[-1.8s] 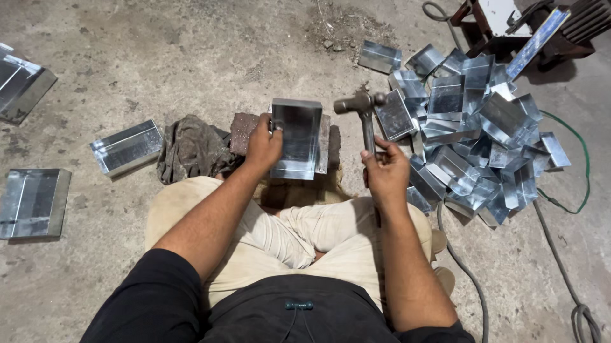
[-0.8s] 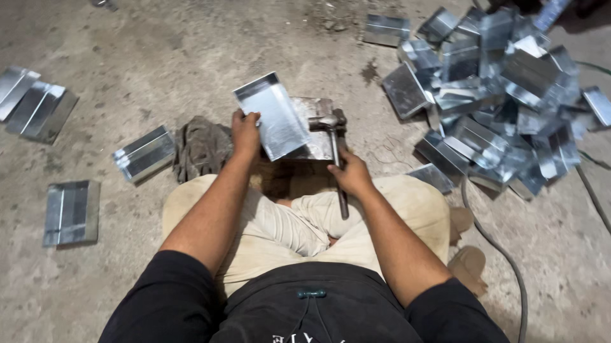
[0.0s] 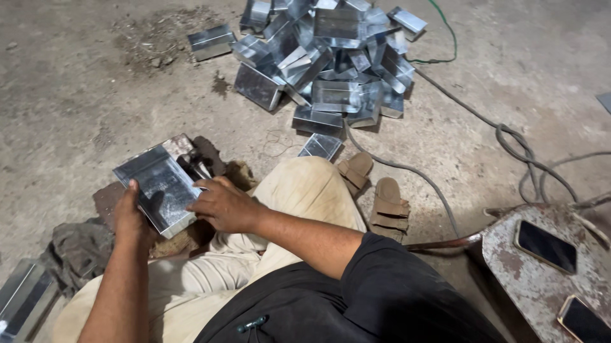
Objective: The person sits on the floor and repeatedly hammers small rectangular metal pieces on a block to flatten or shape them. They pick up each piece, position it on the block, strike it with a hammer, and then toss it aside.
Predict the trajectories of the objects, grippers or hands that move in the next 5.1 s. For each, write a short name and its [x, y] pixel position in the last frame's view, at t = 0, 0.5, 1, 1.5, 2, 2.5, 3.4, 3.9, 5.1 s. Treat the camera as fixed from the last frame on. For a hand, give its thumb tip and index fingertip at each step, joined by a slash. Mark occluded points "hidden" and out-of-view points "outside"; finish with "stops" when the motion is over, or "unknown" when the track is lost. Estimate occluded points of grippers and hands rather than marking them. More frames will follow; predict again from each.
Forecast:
ball-peen hammer: [203, 171] [203, 171] [203, 171] [203, 171] [203, 171] [203, 171] [205, 140] [203, 159] [228, 169]
rectangular sheet-metal tray: [160, 190] [325, 82] [337, 111] stops
rectangular sheet-metal tray: [21, 300] [21, 300] [21, 300] [1, 329] [25, 325] [3, 279] [132, 182] [132, 182] [155, 191]
left hand: [131, 184]/[143, 181] [120, 181]/[149, 180] [115, 202]/[123, 200] [50, 330]/[12, 337] [74, 333]/[69, 331] [19, 285]/[15, 290] [166, 205]/[120, 160] [160, 206]/[121, 160] [138, 188]/[140, 179]
right hand: [200, 221]/[183, 206] [300, 106]/[301, 84] [147, 224]/[156, 215] outside outside [233, 190]/[243, 166] [223, 170]/[216, 148] [220, 179]/[214, 160] [242, 182]/[232, 159]

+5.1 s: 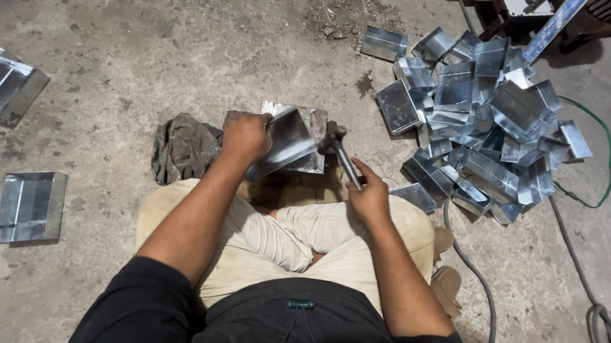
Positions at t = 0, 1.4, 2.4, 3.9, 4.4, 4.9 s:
ball-peen hammer: [347, 164] [555, 118] [399, 73] [346, 183] [344, 184] [341, 186]
rectangular sheet-metal tray: [280, 143] [268, 128] [305, 133] [284, 134] [282, 132] [269, 160]
left hand: [264, 130]/[268, 124] [278, 125]/[285, 122] [285, 133]/[281, 113] [264, 127]/[261, 117] [264, 125]/[258, 114] [290, 165]/[296, 136]
right hand: [348, 182]/[353, 158] [487, 131]/[541, 120] [380, 95]/[392, 76] [340, 177]/[347, 167] [335, 178]/[342, 169] [333, 178]/[340, 169]

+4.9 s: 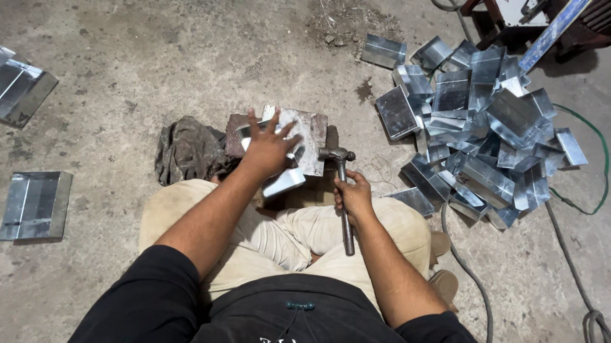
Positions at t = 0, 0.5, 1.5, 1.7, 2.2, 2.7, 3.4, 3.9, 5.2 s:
ball-peen hammer: [344, 187] [347, 185] [327, 93] [381, 92] [346, 151] [351, 153] [324, 141] [333, 148] [341, 167]
rectangular sheet-metal tray: [273, 160] [282, 133] [300, 134] [284, 136] [271, 131] [270, 134] [270, 142] [275, 130] [282, 137]
left hand: [293, 165]/[300, 137] [260, 125]/[259, 108] [277, 138]/[278, 110] [277, 131]/[289, 118] [284, 132]/[291, 128] [281, 131]/[290, 126] [285, 140]/[282, 118] [284, 129]/[280, 108] [282, 163]/[274, 112]
right hand: [336, 178]/[343, 170] [339, 179]/[345, 169] [324, 110]/[327, 78] [371, 117]/[395, 79] [344, 161]/[345, 139] [346, 159]/[352, 140] [325, 151]/[321, 132] [329, 154]/[330, 140] [338, 172]/[341, 155]

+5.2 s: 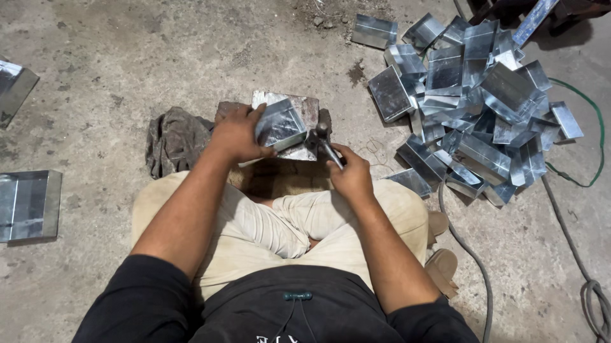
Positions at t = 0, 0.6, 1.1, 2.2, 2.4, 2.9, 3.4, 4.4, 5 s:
ball-peen hammer: [332, 156] [324, 131] [331, 153] [456, 45] [293, 98] [321, 69] [362, 149] [322, 150] [317, 149]
rectangular sheet-metal tray: [272, 129] [255, 142] [272, 139] [297, 119] [293, 120] [299, 126] [292, 141] [269, 116] [270, 119]
left hand: [273, 156]/[262, 103] [257, 137]/[242, 120] [261, 129]/[249, 120] [276, 126]/[271, 101] [277, 121]/[271, 103] [279, 124]/[273, 105] [278, 125]/[278, 110] [266, 117]/[259, 85] [265, 117]/[259, 86]
right hand: [330, 162]/[332, 144] [324, 144]/[327, 131] [328, 160]/[331, 142] [428, 79]/[416, 55] [298, 113]/[289, 81] [321, 94]/[318, 65] [352, 154]/[365, 133] [322, 158]/[323, 141] [316, 160]/[320, 146]

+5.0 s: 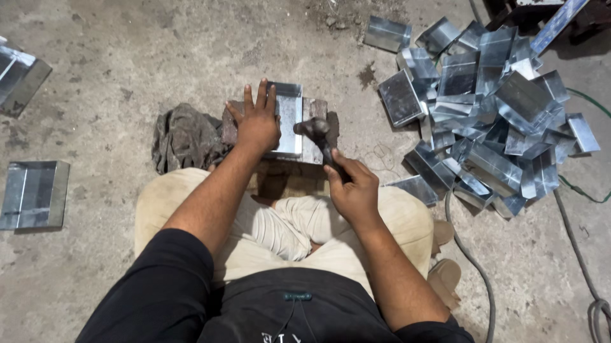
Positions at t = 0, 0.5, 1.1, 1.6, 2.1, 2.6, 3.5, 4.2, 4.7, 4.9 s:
ball-peen hammer: [329, 155] [324, 160] [343, 163] [352, 167] [386, 95] [421, 62] [347, 182] [351, 170] [372, 142] [327, 158]
rectangular sheet-metal tray: [281, 119] [281, 119] [267, 124] [277, 119] [308, 125] [306, 120] [293, 120] [259, 128] [268, 123] [266, 122]
left hand: [277, 118]/[272, 85] [276, 119]/[270, 84] [256, 119]/[241, 111] [256, 119]/[246, 95] [285, 129]/[282, 108] [284, 126]/[281, 108] [276, 118]/[269, 96] [275, 115]/[273, 108] [286, 117]/[268, 87] [285, 117]/[268, 88]
right hand: [327, 167]/[333, 152] [327, 172]/[327, 155] [339, 171]/[345, 157] [347, 176]/[354, 159] [371, 121]/[386, 110] [385, 101]/[412, 88] [337, 178]/[346, 163] [342, 170]/[352, 153] [364, 160]/[371, 149] [331, 171]/[329, 149]

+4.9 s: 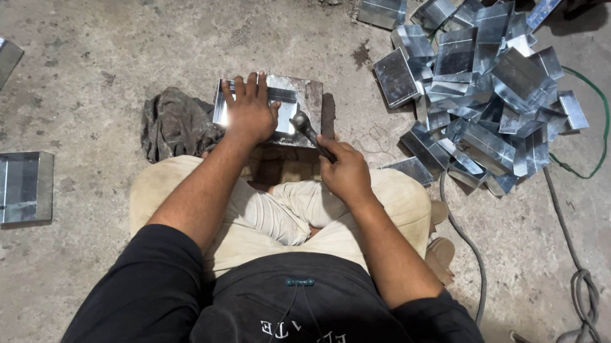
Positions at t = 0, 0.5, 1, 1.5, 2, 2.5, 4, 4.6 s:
ball-peen hammer: [320, 145] [332, 136] [311, 118] [331, 150] [345, 154] [348, 151] [309, 147] [333, 160]
rectangular sheet-metal tray: [257, 110] [258, 111] [255, 113] [255, 114] [246, 110] [269, 109] [241, 101] [383, 130]
left hand: [276, 105]/[258, 75] [274, 108]/[259, 75] [264, 116]/[259, 77] [265, 116]/[254, 80] [251, 112]/[252, 85] [286, 137]/[292, 98] [254, 128]/[228, 80] [249, 120]/[249, 95]
right hand: [324, 158]/[321, 136] [331, 148]/[336, 127] [312, 130]/[314, 112] [325, 154]/[329, 140] [335, 148]/[342, 140] [341, 146]/[348, 137] [301, 156]/[314, 127] [403, 157]/[403, 128]

